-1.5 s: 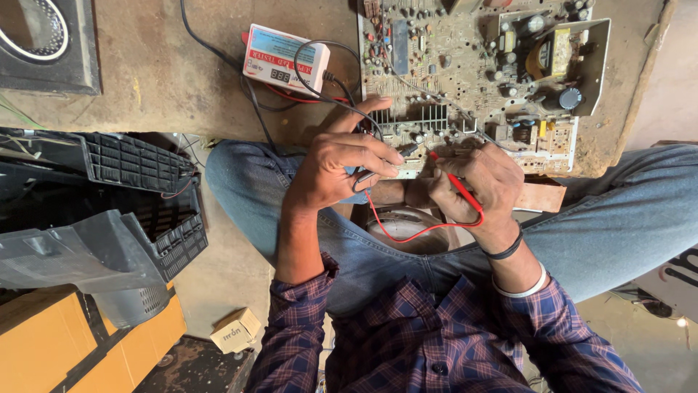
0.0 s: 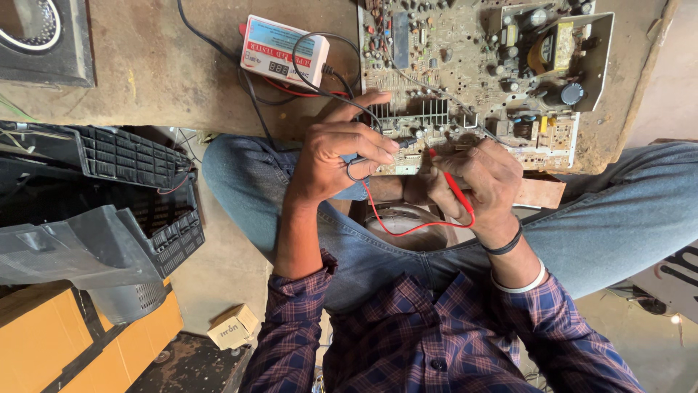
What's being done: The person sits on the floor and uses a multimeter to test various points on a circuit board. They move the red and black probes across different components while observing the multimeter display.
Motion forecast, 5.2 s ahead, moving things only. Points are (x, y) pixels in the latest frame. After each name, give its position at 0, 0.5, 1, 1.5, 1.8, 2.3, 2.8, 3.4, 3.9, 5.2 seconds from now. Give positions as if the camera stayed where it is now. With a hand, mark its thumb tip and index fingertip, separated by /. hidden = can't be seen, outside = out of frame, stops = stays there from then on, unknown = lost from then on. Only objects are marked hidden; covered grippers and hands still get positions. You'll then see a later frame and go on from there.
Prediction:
black test probe: (387, 148) (386, 148) (386, 148) (385, 148) (388, 148) (387, 150) (387, 155) (388, 153) (384, 153) (366, 144)
left hand: (388, 164)/(387, 162) (388, 163)/(385, 160) (388, 162)/(384, 160) (388, 163)/(385, 159) (391, 162)/(388, 159) (390, 164)/(387, 161) (392, 166)/(387, 164) (390, 164)/(387, 162) (388, 164)/(386, 161) (370, 155)/(366, 154)
right hand: (437, 169)/(442, 166) (436, 171)/(437, 164) (438, 171)/(439, 166) (439, 170)/(440, 167) (440, 172)/(442, 167) (440, 172)/(442, 167) (444, 165)/(445, 157) (443, 165)/(444, 158) (440, 163)/(442, 157) (423, 173)/(429, 156)

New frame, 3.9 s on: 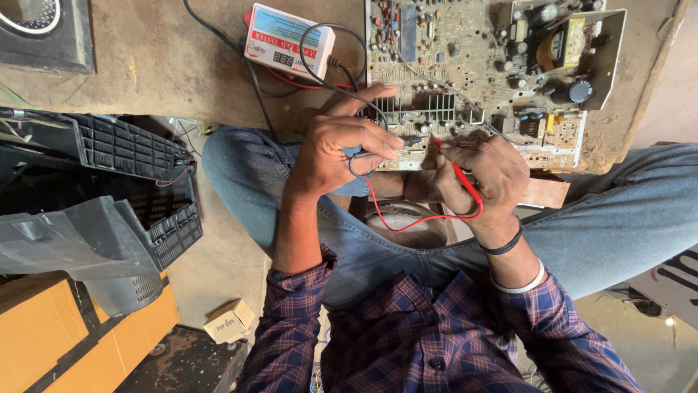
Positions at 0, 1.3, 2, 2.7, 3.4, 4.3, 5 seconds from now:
red test probe: (459, 172) (450, 167) (450, 165) (449, 163) (456, 166) stops
black test probe: (388, 147) (369, 137) (369, 137) (370, 136) stops
left hand: (391, 158)/(390, 155) (373, 149)/(369, 148) (372, 148)/(372, 148) (374, 149)/(373, 145) (372, 134)/(375, 123) (373, 131)/(379, 118) (375, 132)/(381, 121)
right hand: (444, 159)/(447, 153) (427, 168)/(434, 151) (428, 163)/(435, 149) (428, 165)/(432, 149) (438, 170)/(446, 153) stops

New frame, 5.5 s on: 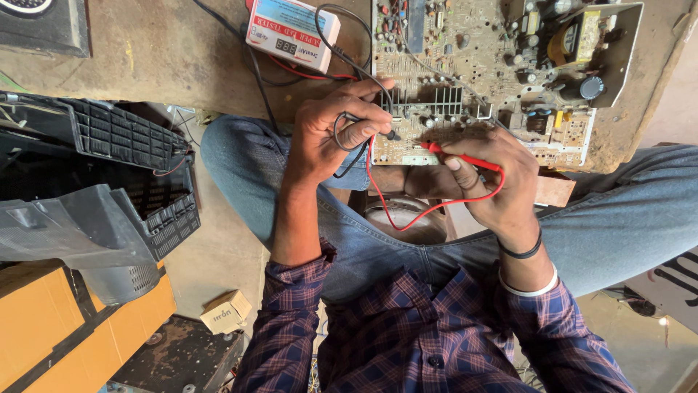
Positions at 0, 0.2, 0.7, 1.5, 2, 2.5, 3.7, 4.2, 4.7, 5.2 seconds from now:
red test probe: (465, 157) (462, 156) (461, 156) (464, 166) (456, 169) (457, 167) (457, 168) (458, 168) (452, 175) (460, 177)
left hand: (376, 127)/(382, 117) (375, 129)/(381, 117) (376, 130)/(383, 118) (376, 135)/(383, 123) (373, 140)/(382, 129) (378, 143)/(386, 129) (381, 136)/(388, 126) (379, 136)/(387, 124) (382, 131)/(388, 121) (380, 130)/(387, 122)
right hand: (441, 161)/(451, 150) (440, 159)/(450, 148) (439, 158)/(448, 149) (442, 167)/(451, 157) (436, 172)/(442, 161) (437, 170)/(444, 161) (437, 169)/(445, 159) (437, 169)/(445, 159) (432, 176)/(439, 165) (438, 177)/(445, 166)

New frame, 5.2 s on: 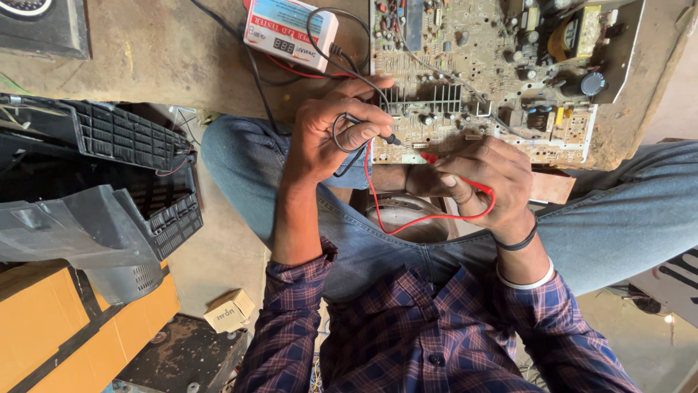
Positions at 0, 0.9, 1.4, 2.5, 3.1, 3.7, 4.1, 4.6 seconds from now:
red test probe: (458, 176) (465, 178) (474, 166) (474, 157) (473, 162) stops
left hand: (377, 129)/(384, 121) (377, 133)/(385, 121) (374, 133)/(383, 123) (373, 133)/(387, 124) (377, 144)/(398, 127) (380, 144)/(400, 130) stops
right hand: (436, 177)/(442, 165) (446, 168)/(453, 164) (456, 157)/(468, 154) (458, 149)/(466, 150) (454, 156)/(462, 152) stops

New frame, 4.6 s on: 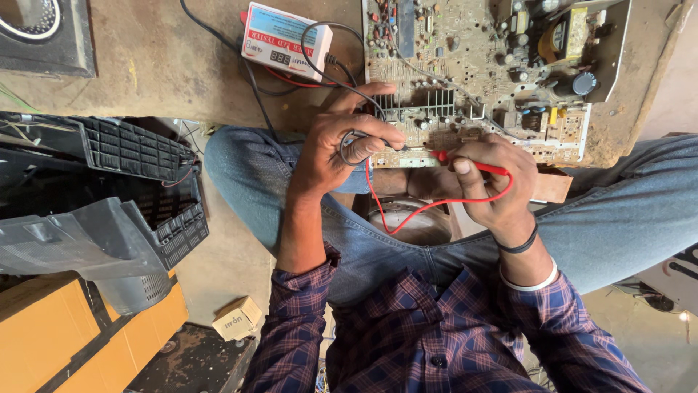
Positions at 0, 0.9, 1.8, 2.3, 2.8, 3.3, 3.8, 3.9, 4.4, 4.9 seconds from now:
red test probe: (472, 164) (472, 155) (457, 161) (455, 165) (504, 164) (490, 167) (488, 164) (488, 164) (486, 164) (518, 168)
right hand: (458, 159)/(465, 155) (455, 148)/(462, 145) (435, 159)/(439, 145) (436, 168)/(435, 153) (488, 153)/(493, 150) (476, 160)/(481, 153) (474, 154)/(480, 150) (475, 153)/(481, 148) (471, 157)/(476, 152) (512, 149)/(515, 152)

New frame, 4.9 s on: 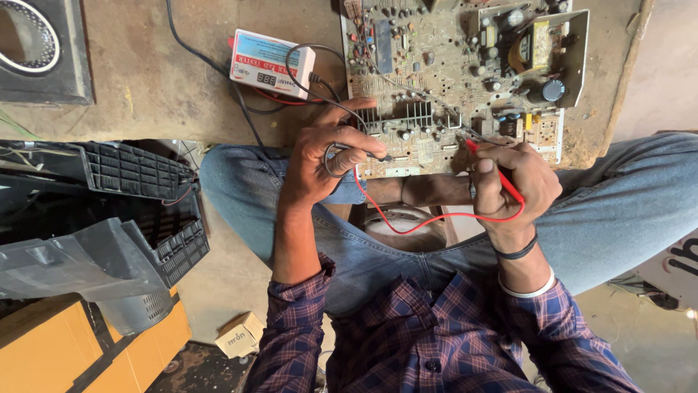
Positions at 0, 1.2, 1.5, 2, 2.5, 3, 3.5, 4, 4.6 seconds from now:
red test probe: (496, 172) (493, 165) (490, 167) (510, 156) (508, 167) (482, 184) (472, 179) (475, 184) (477, 184)
right hand: (489, 155)/(492, 157) (478, 151)/(475, 142) (469, 153)/(479, 145) (466, 141)/(501, 142) (478, 153)/(496, 155) (462, 159)/(468, 145) (451, 170)/(457, 164) (453, 174)/(461, 171) (456, 172)/(462, 167)

